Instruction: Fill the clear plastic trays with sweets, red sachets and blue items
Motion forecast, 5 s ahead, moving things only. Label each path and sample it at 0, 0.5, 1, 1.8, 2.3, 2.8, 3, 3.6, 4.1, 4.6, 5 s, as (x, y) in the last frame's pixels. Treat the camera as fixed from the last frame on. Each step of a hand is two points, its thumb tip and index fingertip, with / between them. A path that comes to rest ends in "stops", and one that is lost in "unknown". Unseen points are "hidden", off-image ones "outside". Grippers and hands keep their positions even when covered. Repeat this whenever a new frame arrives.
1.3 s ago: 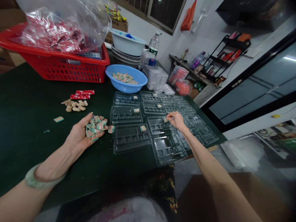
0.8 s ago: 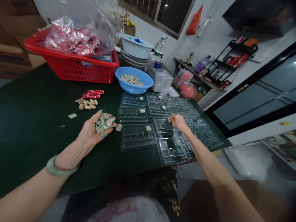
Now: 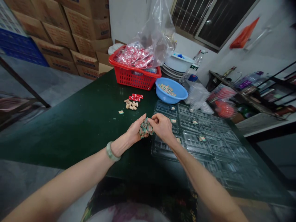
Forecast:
handful of striped sweets: (146, 128) (147, 128) (149, 133) (149, 132) (148, 133) (148, 132) (148, 133) (149, 133) (149, 136) (148, 140) (148, 135)
striped square sweet: hidden (153, 119) (152, 125) (158, 122) (156, 125) (156, 123) (155, 123) (155, 124) (151, 125) (148, 128) (158, 124)
left hand: (146, 115)/(149, 122) (147, 115)/(152, 122) (150, 117)/(158, 130) (152, 119)/(157, 128) (155, 123)/(156, 127) (153, 123)/(155, 127) (154, 123)/(155, 127) (155, 123)/(156, 128) (158, 132)/(157, 134) (156, 138)/(157, 138) (157, 129)/(157, 130)
right hand: (150, 120)/(153, 122) (154, 119)/(155, 120) (154, 126)/(153, 124) (160, 123)/(161, 121) (158, 126)/(157, 122) (158, 123)/(160, 119) (158, 124)/(160, 121) (155, 124)/(156, 124) (153, 124)/(153, 124) (149, 127)/(148, 128) (159, 122)/(159, 121)

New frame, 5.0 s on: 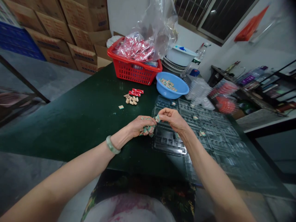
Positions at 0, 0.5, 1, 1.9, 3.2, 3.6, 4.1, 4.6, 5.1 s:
handful of striped sweets: (148, 129) (148, 127) (147, 127) (147, 128) (148, 123) (149, 128) (150, 142) (146, 145) (143, 145)
striped square sweet: (158, 118) (157, 119) (158, 117) (156, 122) (218, 160) stops
left hand: (157, 123)/(157, 124) (157, 120)/(155, 120) (156, 120)/(155, 121) (154, 121)/(155, 122) (152, 117)/(155, 116) (154, 122)/(158, 118) (155, 136)/(159, 132) (149, 139)/(153, 134) (146, 137)/(151, 133)
right hand: (159, 117)/(159, 115) (159, 118)/(159, 116) (160, 116)/(161, 115) (158, 120)/(157, 123) (218, 157)/(219, 158) (218, 158)/(214, 157) (216, 158)/(213, 154) (218, 160)/(213, 161) (221, 159)/(218, 157)

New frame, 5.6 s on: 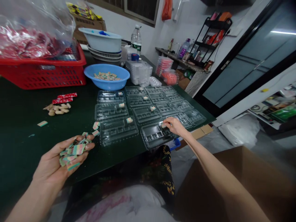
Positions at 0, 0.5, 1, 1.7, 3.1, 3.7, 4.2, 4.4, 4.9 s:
handful of striped sweets: (74, 154) (9, 163) outside outside (11, 179) (33, 174) outside outside outside
striped square sweet: (163, 125) (161, 128) (159, 130) stops
striped square sweet: (96, 125) (96, 125) (96, 128) (95, 131) (93, 133) (55, 134) (34, 133) (37, 134) (33, 130)
left hand: (76, 145)/(80, 138) (6, 150)/(6, 150) outside (0, 167)/(3, 166) (11, 162)/(12, 162) (30, 159)/(40, 154) outside outside outside
right hand: (163, 124)/(162, 124) (142, 127)/(139, 126) (90, 137)/(93, 138) (93, 131)/(94, 130) (92, 132)/(93, 131) (50, 134)/(53, 132) (34, 133)/(33, 134) (37, 134)/(35, 134) (31, 131)/(33, 131)

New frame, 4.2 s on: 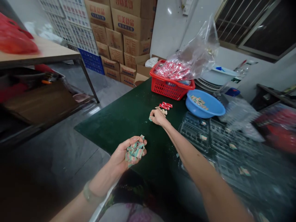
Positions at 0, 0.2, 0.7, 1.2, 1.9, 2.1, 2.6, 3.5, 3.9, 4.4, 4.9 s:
handful of striped sweets: (135, 151) (134, 150) (131, 149) (130, 149) (132, 149) (131, 148) (133, 148) (149, 152) (147, 154) (146, 153) (146, 147)
striped square sweet: (151, 118) (151, 118) (153, 116) (150, 120) (149, 120) (150, 120) (150, 124) (162, 146) (161, 150) (158, 154) (164, 149)
striped square sweet: (153, 118) (153, 118) (153, 118) (153, 118) (149, 122) (149, 122) (149, 126) hidden hidden hidden hidden
left hand: (139, 139)/(142, 141) (136, 138)/(140, 140) (133, 136)/(136, 137) (132, 136)/(135, 137) (134, 137)/(137, 137) (133, 137)/(136, 136) (135, 137)/(138, 136) (158, 146)/(157, 146) (157, 151)/(156, 152) (155, 152)/(154, 153) (153, 139)/(152, 139)
right hand: (151, 118)/(151, 118) (151, 119)/(151, 119) (154, 118)/(153, 117) (150, 120)/(151, 119) (149, 121)/(150, 121) (149, 121)/(149, 118) (150, 125)/(150, 122) (160, 146)/(162, 143) (164, 148)/(162, 145) (160, 152)/(159, 151) (164, 147)/(163, 144)

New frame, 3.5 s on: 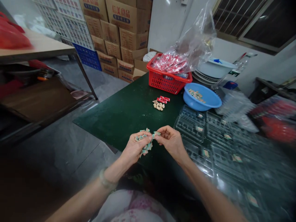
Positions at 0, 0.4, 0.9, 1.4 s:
striped square sweet: (156, 134) (155, 138) (152, 141) (159, 137)
left hand: (153, 136)/(153, 136) (152, 140)/(151, 141) (150, 141)/(150, 142) (149, 129)/(149, 130)
right hand: (156, 136)/(158, 133) (159, 137)/(157, 134) (155, 141)/(154, 140) (159, 137)/(159, 134)

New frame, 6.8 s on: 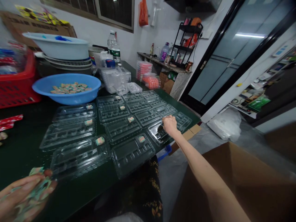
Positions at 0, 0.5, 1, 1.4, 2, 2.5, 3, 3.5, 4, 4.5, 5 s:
handful of striped sweets: hidden hidden (59, 188) (73, 182) (41, 217) outside outside outside outside outside outside
striped square sweet: hidden hidden hidden hidden (66, 173) (64, 166) (38, 201) (44, 188) (34, 186) (25, 195) (17, 204)
right hand: (166, 124)/(163, 123) (169, 125)/(164, 124) (167, 126)/(162, 125) (158, 125)/(156, 120) (62, 171)/(71, 173) (65, 164)/(65, 166) (40, 202)/(40, 199) (46, 185)/(49, 176) (33, 186)/(38, 178) (20, 197)/(31, 186) (15, 206)/(23, 196)

